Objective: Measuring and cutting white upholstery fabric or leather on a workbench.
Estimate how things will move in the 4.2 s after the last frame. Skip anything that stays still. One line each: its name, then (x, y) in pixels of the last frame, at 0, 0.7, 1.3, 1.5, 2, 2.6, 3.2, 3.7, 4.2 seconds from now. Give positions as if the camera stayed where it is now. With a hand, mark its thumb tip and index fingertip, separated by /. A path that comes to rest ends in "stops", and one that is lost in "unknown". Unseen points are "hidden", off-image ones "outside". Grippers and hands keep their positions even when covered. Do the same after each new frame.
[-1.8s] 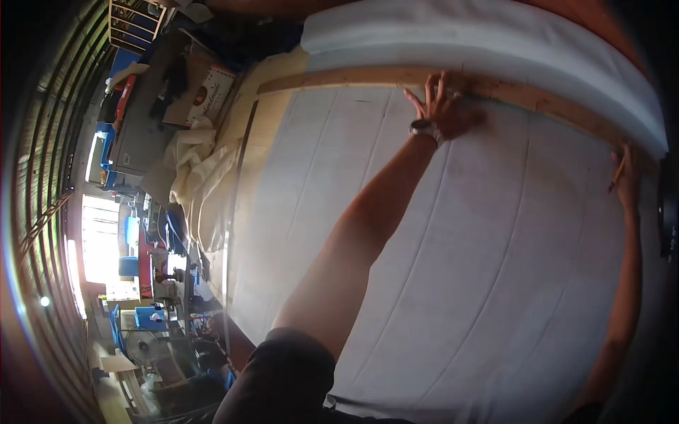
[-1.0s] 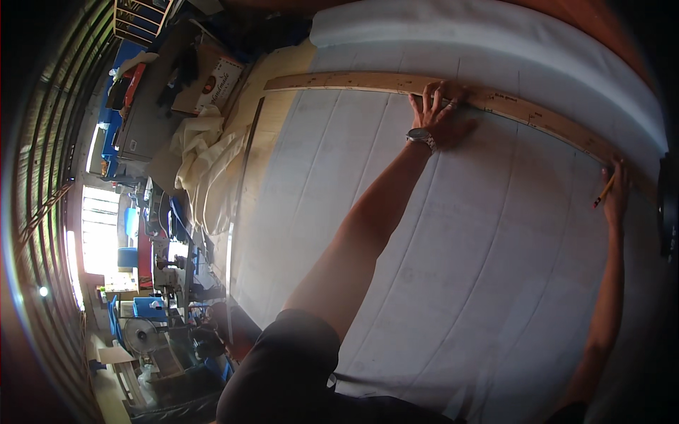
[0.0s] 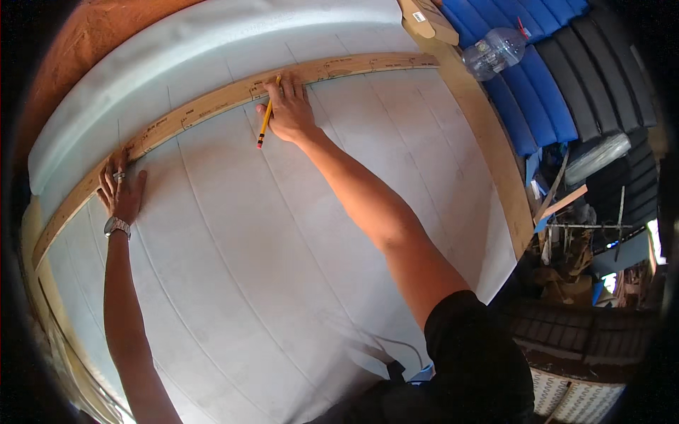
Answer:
long wooden ruler: (202, 108) (189, 113) (156, 134) (163, 129) (193, 119) (212, 98) (145, 147) (103, 180) (88, 195)
yellow pencil: (268, 111) (277, 112) (289, 113) (299, 98) (200, 127) (447, 71) (149, 178) (219, 152) (221, 133)
left hand: (139, 174)/(122, 151) (150, 174)/(134, 151) (155, 171)/(130, 147) (145, 158)/(139, 147) (135, 164)/(123, 152) (102, 182)/(103, 159) (151, 155)/(132, 136) (73, 196)/(63, 189) (78, 223)/(68, 212)
right hand: (260, 108)/(269, 84) (272, 103)/(281, 87) (275, 101)/(280, 80) (274, 90)/(272, 83) (195, 132)/(197, 129) (443, 66)/(443, 69) (135, 175)/(142, 173) (209, 139)/(212, 141) (211, 127)/(216, 126)

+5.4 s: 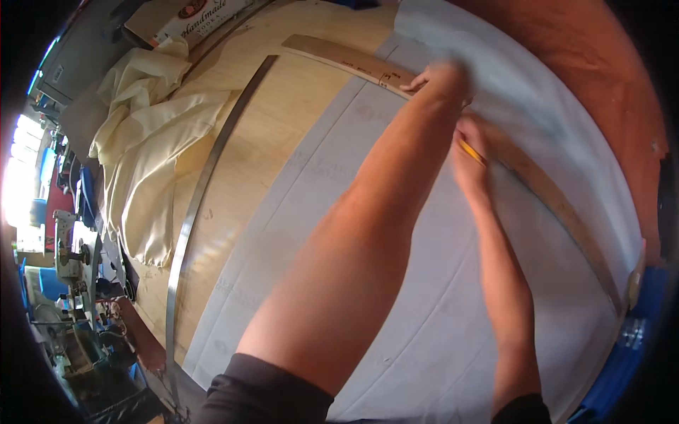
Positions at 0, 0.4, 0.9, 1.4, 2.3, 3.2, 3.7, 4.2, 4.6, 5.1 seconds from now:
long wooden ruler: (509, 154) (518, 201) (520, 342) (485, 303) (587, 186) stops
yellow pencil: (472, 152) (566, 412) outside (550, 366) outside (150, 259) (150, 259) hidden hidden hidden
large dark scissors: hidden hidden hidden hidden hidden (140, 256) (206, 402) outside outside outside
left hand: (449, 116)/(439, 102) (440, 189)/(462, 143) (399, 354)/(417, 338) (415, 308)/(429, 286) outside (149, 265)/(141, 253) (202, 405)/(212, 403) outside outside outside
right hand: (451, 132)/(454, 130) (563, 385)/(561, 383) outside (543, 352)/(560, 341) outside outside outside outside outside outside

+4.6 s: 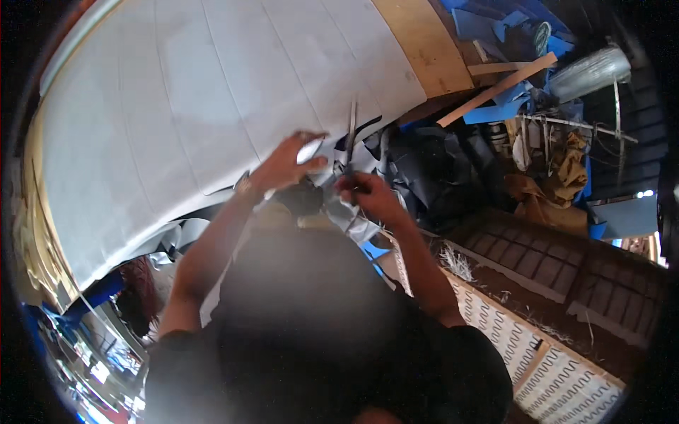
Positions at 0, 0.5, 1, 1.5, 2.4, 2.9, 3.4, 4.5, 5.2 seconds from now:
large dark scissors: (350, 154) (403, 147) (384, 132) (380, 129) (375, 106) (370, 88) (370, 80) (326, 8) outside
left hand: (326, 162)/(325, 136) (360, 128)/(356, 86) (345, 114)/(330, 75) unknown
right hand: (342, 196)/(339, 186) (413, 170)/(417, 174) (389, 155)/(389, 157) (384, 151)/(384, 152) (380, 125)/(382, 133) (372, 102)/(380, 115) (375, 92)/(380, 107) (323, 14)/(332, 23) outside

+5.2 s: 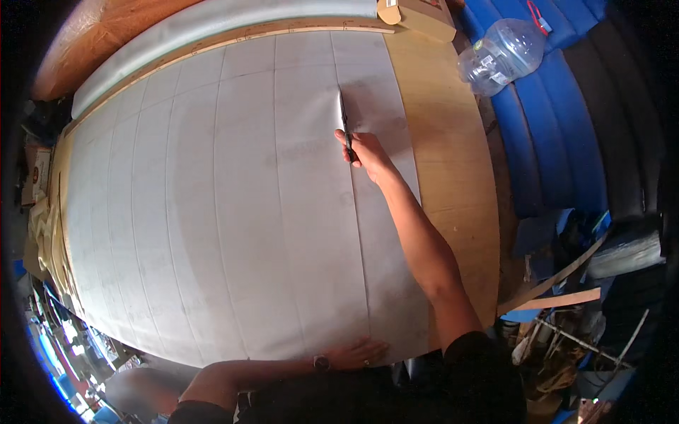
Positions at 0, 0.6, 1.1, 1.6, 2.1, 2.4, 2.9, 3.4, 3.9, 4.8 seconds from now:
large dark scissors: (346, 129) (341, 99) (343, 122) (347, 365) (325, 377) (329, 379) (319, 364) (316, 370) (311, 348) (288, 241)
left hand: (366, 359)/(386, 351) (365, 361)/(384, 352) (368, 355)/(386, 349) (302, 370)/(299, 333) (300, 370)/(297, 331) unknown
right hand: (336, 132)/(347, 148) (332, 98)/(342, 115) (335, 127)/(344, 143) (351, 386)/(353, 384) (326, 403)/(330, 400) (329, 401)/(333, 399) (315, 386)/(316, 381) (313, 391)/(315, 391) (305, 363)/(310, 366) (280, 253)/(286, 261)

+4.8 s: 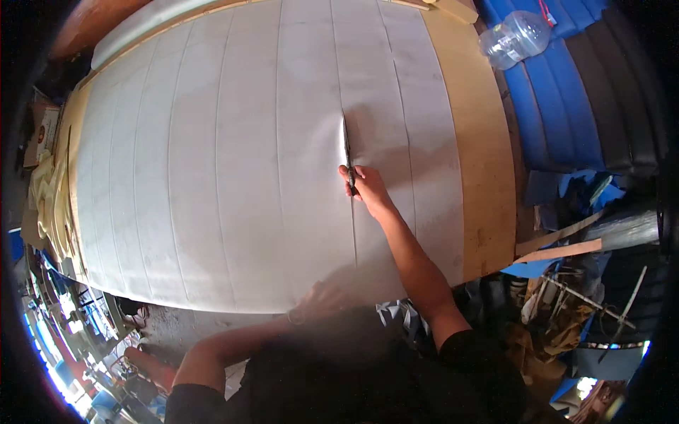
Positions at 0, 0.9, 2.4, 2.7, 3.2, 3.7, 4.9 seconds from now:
large dark scissors: (348, 159) (337, 57) (325, 327) (309, 316) (302, 309) (298, 295) (277, 130)
left hand: (334, 309)/(347, 303) (326, 309)/(345, 302) (280, 309)/(279, 264) (280, 307)/(278, 264) (277, 313)/(285, 291) (281, 307)/(292, 299) (283, 311)/(294, 308)
right hand: (340, 169)/(342, 180) (326, 55)/(337, 70) (327, 355)/(334, 354) (306, 347)/(312, 344) (298, 334)/(301, 338) (293, 317)/(296, 322) (268, 136)/(276, 149)

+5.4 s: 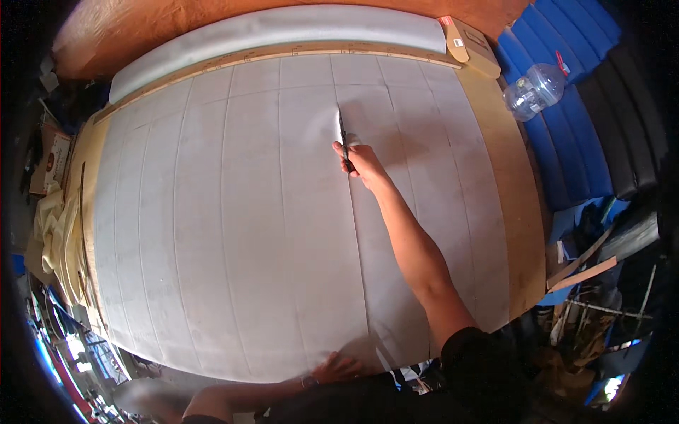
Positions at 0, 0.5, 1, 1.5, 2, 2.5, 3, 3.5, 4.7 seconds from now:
large dark scissors: (344, 142) (339, 114) (357, 230) (348, 386) (320, 385) (316, 391) (312, 371) (300, 310) (280, 126)
left hand: (348, 375)/(362, 371) (340, 368)/(357, 366) (355, 365)/(370, 361) (297, 376)/(299, 350) (296, 368)/(297, 343) (297, 376)/(310, 372) (292, 378)/(304, 371) (297, 384)/(312, 379) (305, 380)/(316, 379)
right hand: (333, 143)/(341, 156) (328, 114)/(337, 125) (347, 241)/(356, 253) (350, 410)/(358, 407) (315, 395)/(320, 400) (312, 398)/(320, 405) (307, 383)/(314, 390) (294, 324)/(300, 331) (269, 128)/(279, 140)

